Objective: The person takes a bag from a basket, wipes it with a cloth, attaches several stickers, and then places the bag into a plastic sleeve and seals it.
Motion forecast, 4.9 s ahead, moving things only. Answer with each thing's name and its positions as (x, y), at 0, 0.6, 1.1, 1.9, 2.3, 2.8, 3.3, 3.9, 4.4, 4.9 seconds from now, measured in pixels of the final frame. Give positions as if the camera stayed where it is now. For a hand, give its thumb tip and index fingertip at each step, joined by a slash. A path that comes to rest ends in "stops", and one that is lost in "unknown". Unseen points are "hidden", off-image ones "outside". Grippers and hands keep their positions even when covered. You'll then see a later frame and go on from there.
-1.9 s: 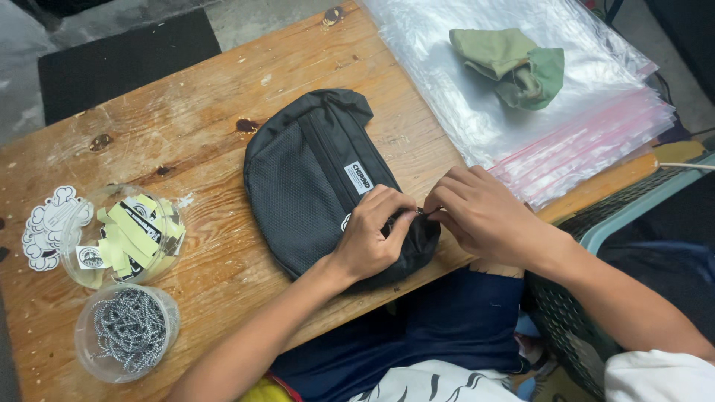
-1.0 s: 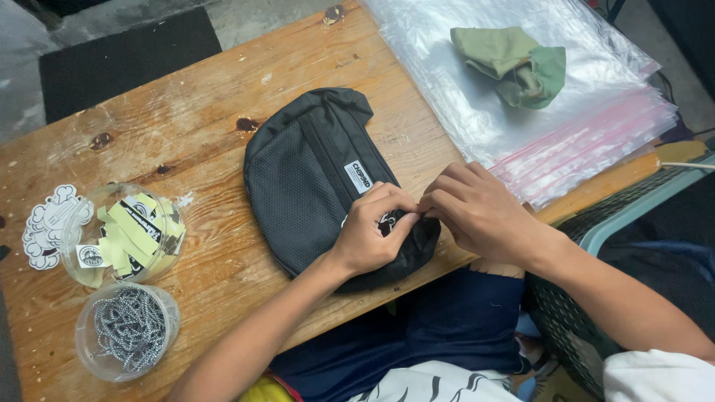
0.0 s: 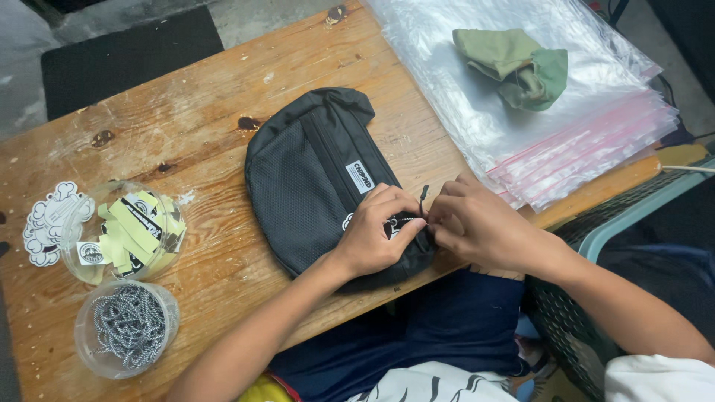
left hand: (421, 221)/(420, 218) (403, 217)/(417, 181) (386, 205)/(400, 170) (403, 217)/(405, 216) (409, 211)/(412, 213) (415, 210)/(410, 212) (410, 210)/(410, 212) (408, 204)/(412, 207) stops
right hand: (434, 233)/(436, 228) (416, 230)/(421, 225) (400, 226)/(397, 219) (409, 219)/(406, 211) (413, 204)/(431, 184) (408, 203)/(426, 194) (410, 226)/(416, 205) (418, 211)/(417, 206) (417, 207)/(417, 198) (420, 207)/(414, 198)

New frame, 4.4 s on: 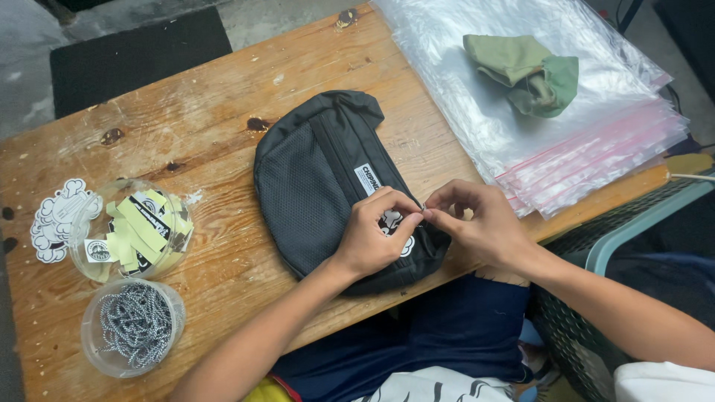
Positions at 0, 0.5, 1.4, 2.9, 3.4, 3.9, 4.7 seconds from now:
left hand: (420, 213)/(421, 212) (419, 211)/(423, 213) (419, 217)/(420, 227) (409, 217)/(421, 219) (413, 208)/(414, 220) (411, 215)/(404, 227) (417, 219)/(418, 223)
right hand: (425, 213)/(426, 204) (428, 212)/(423, 203) (422, 217)/(419, 217) (421, 226)/(414, 210) (426, 222)/(430, 221) (427, 220)/(434, 221) (424, 216)/(426, 227)

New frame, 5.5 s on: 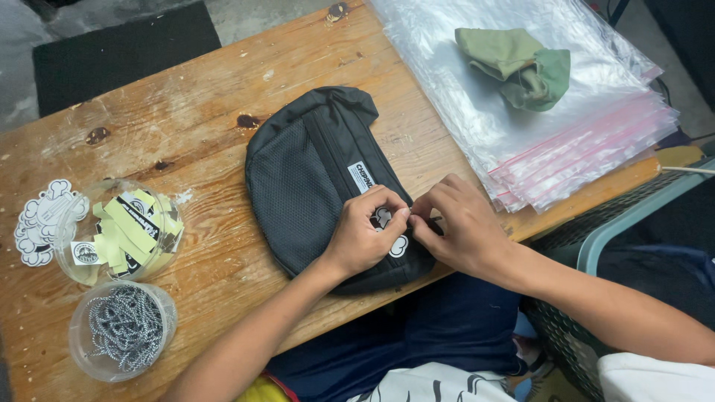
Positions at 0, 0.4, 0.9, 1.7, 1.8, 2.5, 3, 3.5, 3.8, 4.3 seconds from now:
black zippered pouch bag: (332, 188) (332, 188) (332, 188) (332, 188) (332, 188) (332, 188) (332, 188) (336, 212) (406, 214) outside
skull-and-crossbones tag with ball chain: (382, 223) (381, 224) (389, 234) (385, 228) (385, 228) (385, 230) (377, 241) (356, 264) (334, 260) (685, 260)
left hand: (408, 210)/(407, 216) (405, 211)/(404, 219) (407, 215)/(408, 220) (406, 214)/(404, 219) (406, 212)/(403, 219) (403, 216)/(402, 223) (412, 291)/(405, 295) (356, 344)/(358, 313) (283, 279)/(265, 278) (683, 257)/(714, 240)
right hand: (413, 217)/(416, 215) (412, 223)/(413, 222) (417, 217)/(422, 217) (419, 215)/(417, 214) (418, 215)/(415, 214) (419, 222)/(427, 222) (375, 164)/(374, 141) (358, 116)/(382, 109) (498, 152)/(537, 175) outside

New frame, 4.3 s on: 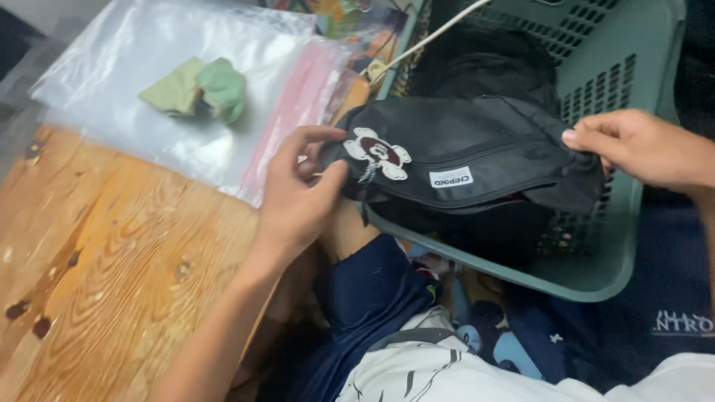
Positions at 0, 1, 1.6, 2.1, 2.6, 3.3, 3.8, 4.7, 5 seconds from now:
black zippered pouch bag: (469, 156) (440, 209) (440, 209) (440, 209) hidden hidden hidden hidden hidden
skull-and-crossbones tag with ball chain: (378, 153) (415, 209) (415, 209) (415, 209) hidden hidden hidden hidden hidden
green cloth: (199, 90) (199, 90) (184, 74) (93, 199) (90, 339) (99, 340) (57, 354) (128, 319) (76, 176)
clear plastic zip sleeve: (195, 95) (195, 95) (205, 110) (118, 246) (101, 309) (105, 303) stops
left hand: (337, 168)/(346, 141) (242, 185)/(237, 184) (217, 155)/(213, 153) (160, 313)/(150, 307) (29, 384)/(2, 369) (166, 374)/(28, 364) (167, 370)/(20, 376) (162, 382)/(66, 361) (166, 380)/(68, 355)
right hand: (559, 137)/(594, 160) (290, 138)/(282, 102) (214, 72)/(194, 65) (105, 177)/(97, 187) (106, 340)/(83, 338) (132, 332)/(98, 343) (116, 364)/(81, 369) (157, 319)/(107, 327) (93, 197)/(71, 177)

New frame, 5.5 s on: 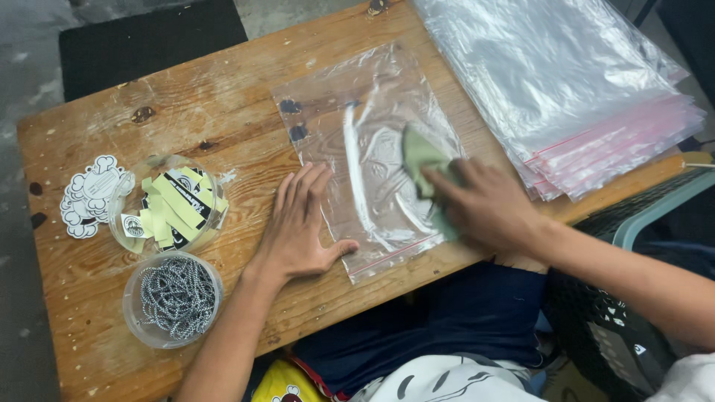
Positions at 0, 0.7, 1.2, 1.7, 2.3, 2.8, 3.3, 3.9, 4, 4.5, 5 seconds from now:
green cloth: (430, 173) (401, 138) (350, 241) (290, 125) (409, 45) (425, 231) (348, 241) (310, 50) (327, 51) (399, 211) (427, 106)
left hand: (363, 250)/(332, 171) (315, 219)/(320, 165) (348, 250)/(309, 161) (367, 249)/(303, 167) (362, 246)/(338, 177) (333, 215)/(331, 170) (308, 209)/(306, 152) (332, 215)/(328, 176) (328, 212)/(329, 180) (330, 216)/(333, 182) (331, 217)/(335, 185)
right hand: (451, 209)/(422, 172) (416, 169)/(392, 135) (349, 247)/(321, 232) (326, 157)/(288, 133) (408, 69)/(409, 39) (440, 248)/(409, 226) (360, 259)/(332, 244) (311, 70)/(309, 47) (328, 72)/(326, 48) (416, 221)/(383, 209) (444, 140)/(420, 112)

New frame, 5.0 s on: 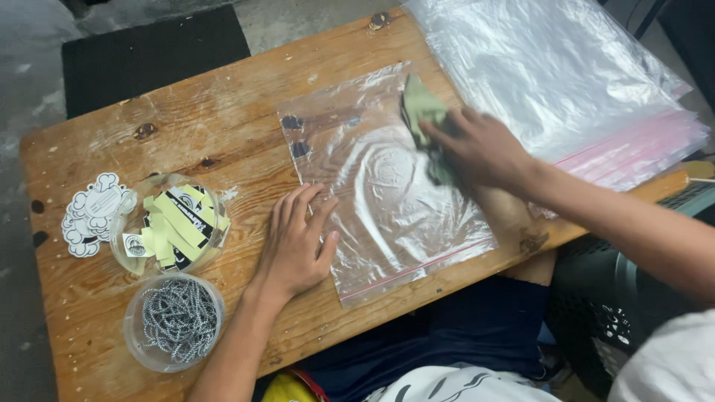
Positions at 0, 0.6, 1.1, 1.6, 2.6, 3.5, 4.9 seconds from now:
green cloth: (428, 123) (499, 146) (556, 66) (446, 160) (346, 241) (391, 49) (352, 295)
clear plastic zip sleeve: (382, 182) (390, 199) (376, 173) (423, 177) (377, 176) stops
left hand: (333, 236)/(336, 203) (354, 227)/(352, 232) (295, 158)/(303, 179) (361, 204)/(356, 159) (318, 223)/(295, 162) (353, 245)/(323, 185) (327, 218)/(324, 188)
right hand: (445, 156)/(422, 129) (530, 145)/(500, 137) (583, 68)/(568, 61) (461, 144)/(447, 148) (361, 245)/(342, 238) (402, 78)/(388, 51) (359, 308)/(334, 297)

